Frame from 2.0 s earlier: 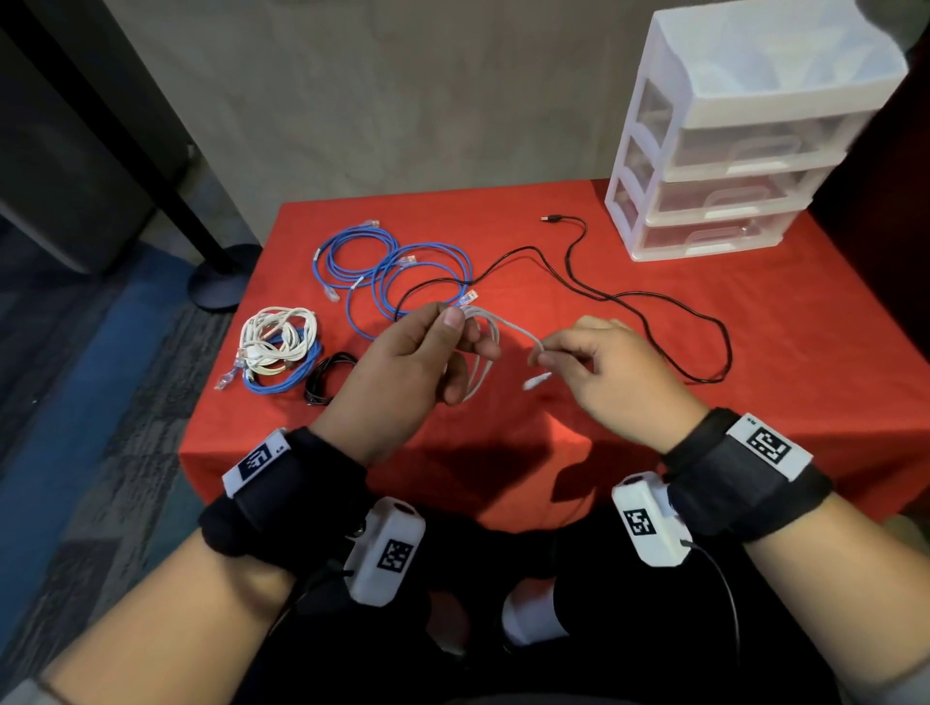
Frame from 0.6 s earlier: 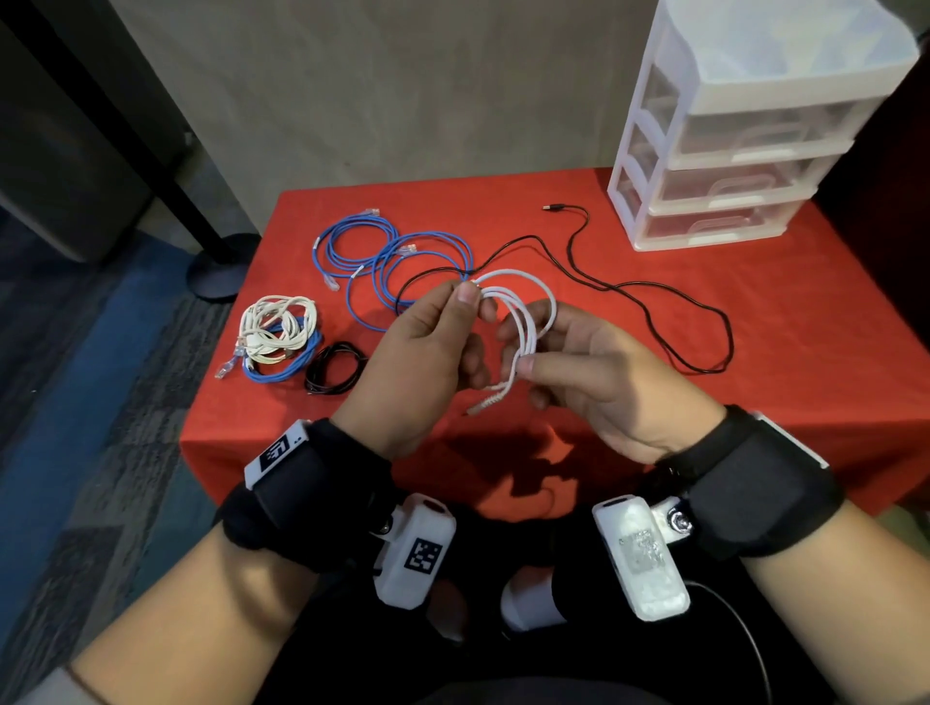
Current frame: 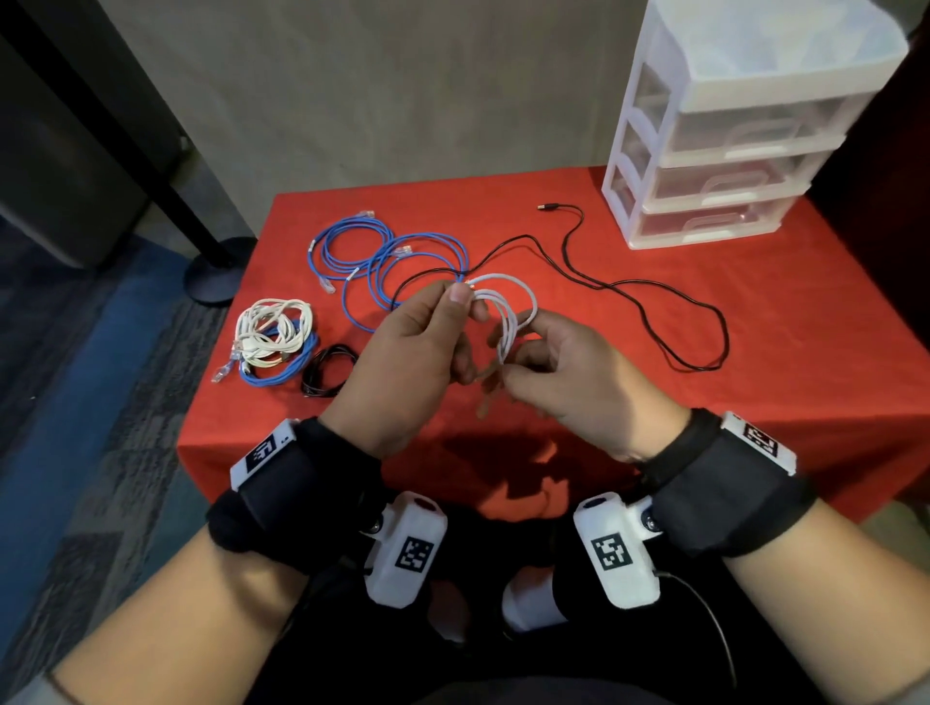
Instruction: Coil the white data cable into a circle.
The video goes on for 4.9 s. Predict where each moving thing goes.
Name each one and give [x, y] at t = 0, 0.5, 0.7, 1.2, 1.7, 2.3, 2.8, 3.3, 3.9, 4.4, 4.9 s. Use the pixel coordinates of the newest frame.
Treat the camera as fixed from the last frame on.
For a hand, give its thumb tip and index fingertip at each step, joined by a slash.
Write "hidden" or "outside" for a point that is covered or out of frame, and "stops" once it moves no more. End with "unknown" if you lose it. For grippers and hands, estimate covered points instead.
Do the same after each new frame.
white data cable: [500, 317] [473, 310] [478, 312] [475, 297] [476, 314] [487, 386] [488, 388] [487, 383] [497, 390] [501, 367] [492, 355]
left hand: [461, 283]/[485, 319] [437, 264]/[461, 291] [440, 267]/[461, 289] [436, 255]/[461, 270] [439, 266]/[470, 295] [469, 293]/[488, 330] [480, 327]/[489, 356] [457, 274]/[496, 350] [454, 264]/[506, 300] [491, 332]/[488, 315] [477, 329]/[471, 342]
right hand: [502, 375]/[493, 346] [510, 350]/[506, 352] [519, 349]/[522, 360] [526, 312]/[516, 302] [511, 340]/[493, 299] [466, 361]/[471, 349] [482, 331]/[487, 333] [479, 344]/[480, 332] [482, 323]/[483, 317] [498, 320]/[504, 293] [507, 339]/[498, 321]

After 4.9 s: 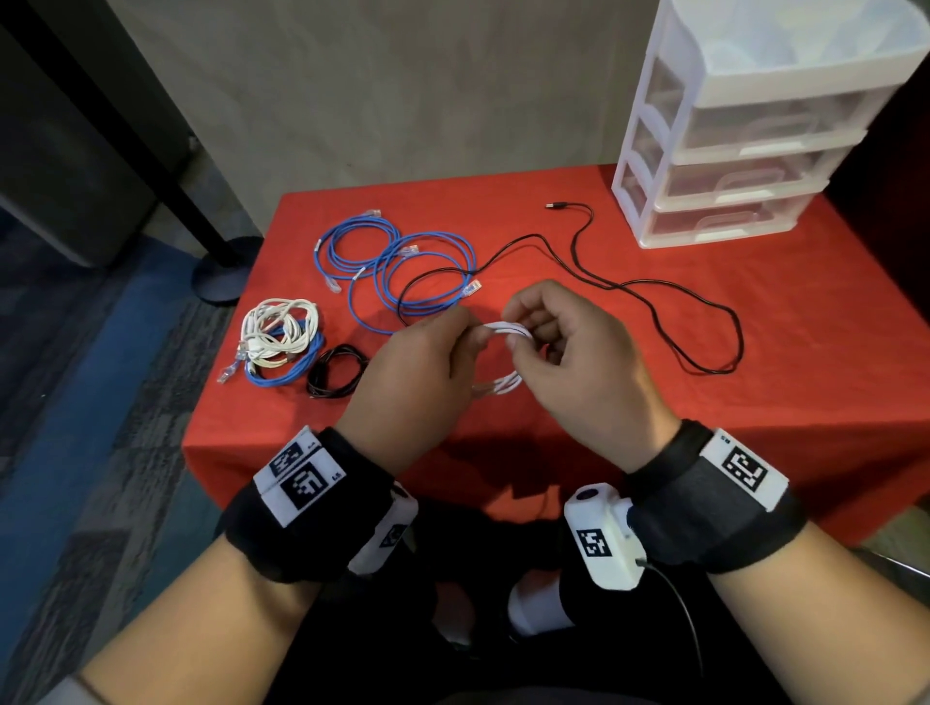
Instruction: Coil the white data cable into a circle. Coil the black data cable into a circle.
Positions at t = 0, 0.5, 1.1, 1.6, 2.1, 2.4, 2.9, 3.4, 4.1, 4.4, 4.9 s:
white data cable: [501, 358] [494, 367] [491, 368] [499, 360] [486, 357] [371, 338] [351, 348] [332, 339] stops
black data cable: [618, 285] [618, 285] [618, 285] [618, 285] [618, 285] [618, 285] [618, 285] [590, 270] [528, 256] [536, 257] [536, 327]
left hand: [485, 331]/[478, 344] [480, 336]/[474, 360] [472, 306]/[491, 347] [488, 326]/[484, 341] [466, 338]/[469, 348] [358, 317]/[352, 330] [350, 310]/[342, 311] [444, 287]/[475, 277] [451, 260]/[472, 300] [405, 259]/[422, 292] [461, 272]/[475, 300]
right hand: [516, 341]/[507, 322] [513, 341]/[514, 329] [500, 321]/[504, 318] [492, 316]/[499, 325] [485, 305]/[498, 329] [505, 346]/[505, 353] [533, 337]/[533, 350] [466, 381]/[466, 332] [517, 260]/[525, 272] [568, 274]/[577, 306] [498, 362]/[498, 367]

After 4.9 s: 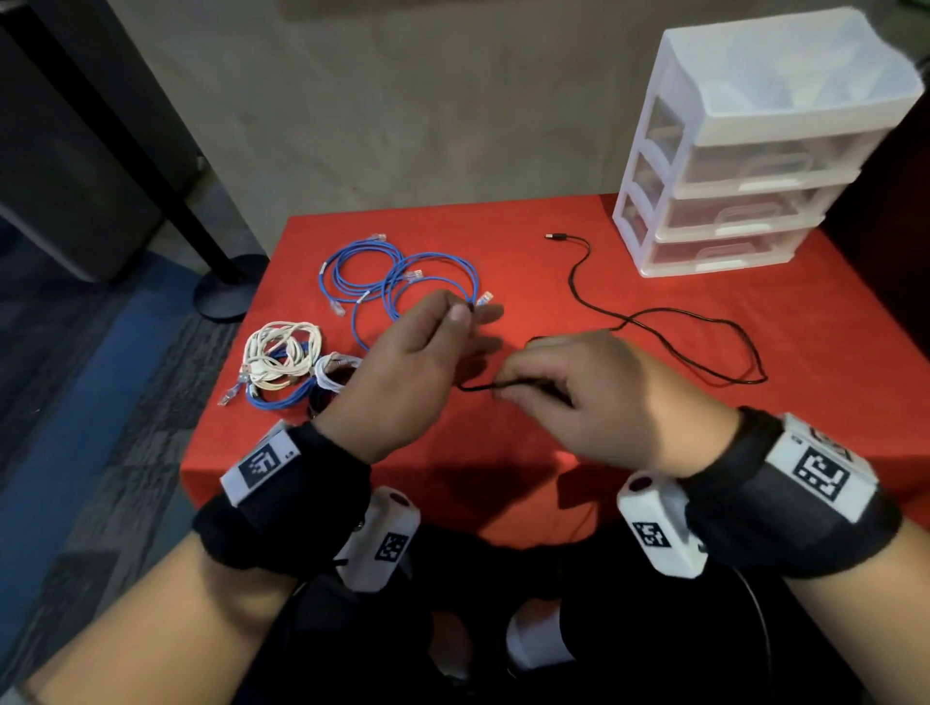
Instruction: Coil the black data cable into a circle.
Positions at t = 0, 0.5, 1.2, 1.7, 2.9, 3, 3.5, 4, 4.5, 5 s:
black data cable: [545, 363] [523, 377] [524, 383] [522, 380] [471, 361] [457, 358] [506, 367] [451, 357] [512, 388] [440, 334]
left hand: [468, 303]/[481, 331] [486, 344]/[503, 368] [507, 361]/[493, 375] [499, 363]/[495, 368] [396, 275]/[426, 293] [396, 278]/[424, 291] [485, 346]/[508, 381] [426, 281]/[448, 289] [501, 371]/[521, 411] [420, 269]/[446, 281]
right hand: [504, 394]/[504, 398] [521, 353]/[535, 353] [513, 342]/[528, 348] [513, 342]/[524, 344] [491, 415]/[494, 425] [494, 420]/[496, 428] [518, 341]/[543, 345] [479, 426]/[490, 442] [529, 355]/[534, 355] [487, 443]/[474, 440]

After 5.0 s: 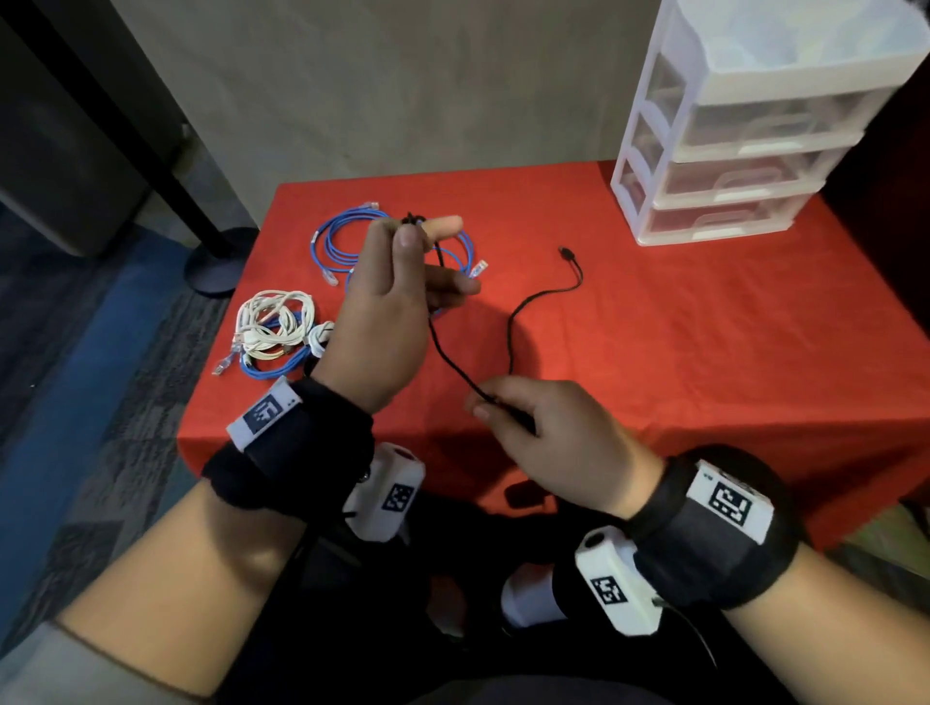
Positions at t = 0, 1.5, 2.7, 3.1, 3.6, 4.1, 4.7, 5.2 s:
black data cable: [433, 298] [513, 355] [515, 310] [511, 315] [499, 317] [463, 306] [463, 263] [502, 278]
left hand: [411, 231]/[439, 244] [495, 303]/[509, 352] [470, 265]/[491, 299] [469, 263]/[494, 296] [449, 264]/[474, 297] [426, 254]/[442, 285] [410, 224]/[437, 240] [438, 221]/[479, 258]
right hand: [481, 408]/[468, 405] [502, 319]/[519, 338] [516, 330]/[512, 281] [518, 334]/[500, 238] [533, 276]/[521, 272] [563, 304]/[550, 293] [542, 302]/[549, 296] [516, 308]/[531, 289]

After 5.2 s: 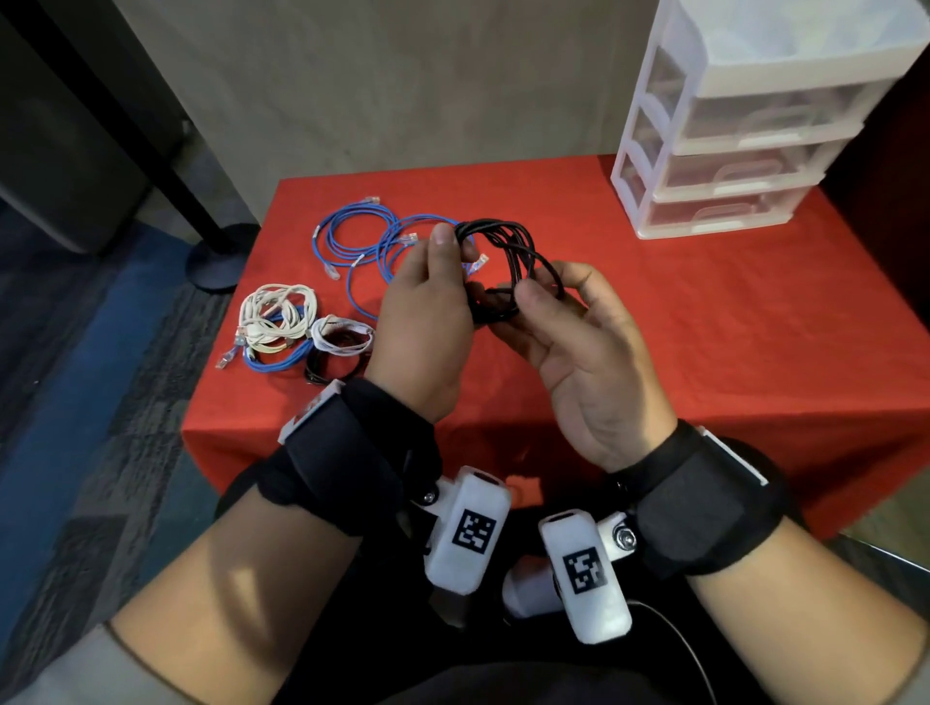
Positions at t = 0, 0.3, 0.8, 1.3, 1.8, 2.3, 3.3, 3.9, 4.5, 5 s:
black data cable: [503, 269] [511, 284] [502, 312] [503, 322] [501, 341] [515, 356] [510, 343] [492, 337] [498, 333] [500, 331]
left hand: [440, 212]/[480, 249] [454, 244]/[493, 269] [457, 262]/[491, 281] [471, 261]/[502, 291] [480, 264]/[493, 319] [494, 290]/[506, 305] [498, 288]/[512, 288] [469, 270]/[480, 305] [459, 274]/[481, 290] [464, 284]/[475, 298]
right hand: [516, 298]/[532, 280] [516, 298]/[522, 276] [503, 329]/[524, 290] [510, 317]/[500, 296] [519, 301]/[528, 298] [530, 296]/[522, 293] [520, 347]/[516, 293] [521, 316]/[512, 310] [536, 323]/[512, 311] [519, 320]/[513, 305]

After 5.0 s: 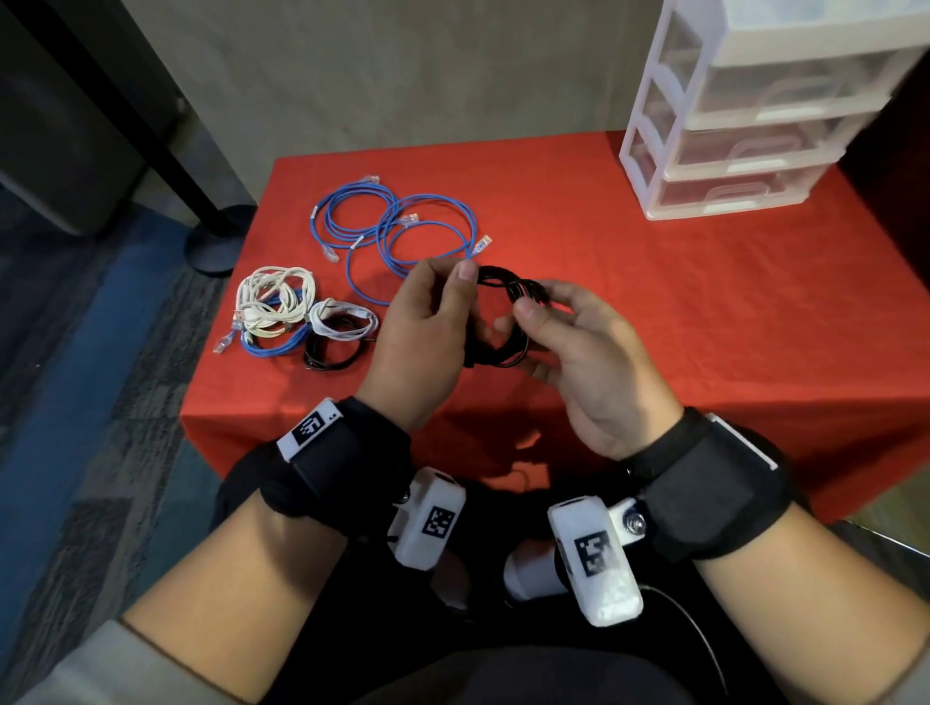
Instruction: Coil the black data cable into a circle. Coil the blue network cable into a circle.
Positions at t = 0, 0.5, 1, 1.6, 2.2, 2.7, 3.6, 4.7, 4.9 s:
black data cable: [503, 315] [497, 346] [505, 344] [494, 328] [503, 340] [486, 346] [342, 297] [343, 288] [343, 288]
blue network cable: [418, 240] [418, 240] [418, 240] [418, 240] [418, 240] [418, 240] [418, 240] [536, 277] [549, 284]
left hand: [466, 266]/[477, 281] [486, 304]/[484, 320] [484, 299]/[497, 299] [474, 288]/[489, 288] [486, 287]/[499, 288] [476, 297]/[477, 304] [320, 278]/[310, 267] [507, 330]/[507, 320] [502, 365]/[489, 363]
right hand: [523, 304]/[516, 288] [504, 320]/[486, 322] [511, 312]/[516, 313] [509, 304]/[504, 289] [516, 287]/[515, 279] [486, 327]/[483, 297] [418, 298]/[422, 253] [542, 298]/[556, 305] [568, 285]/[570, 292]

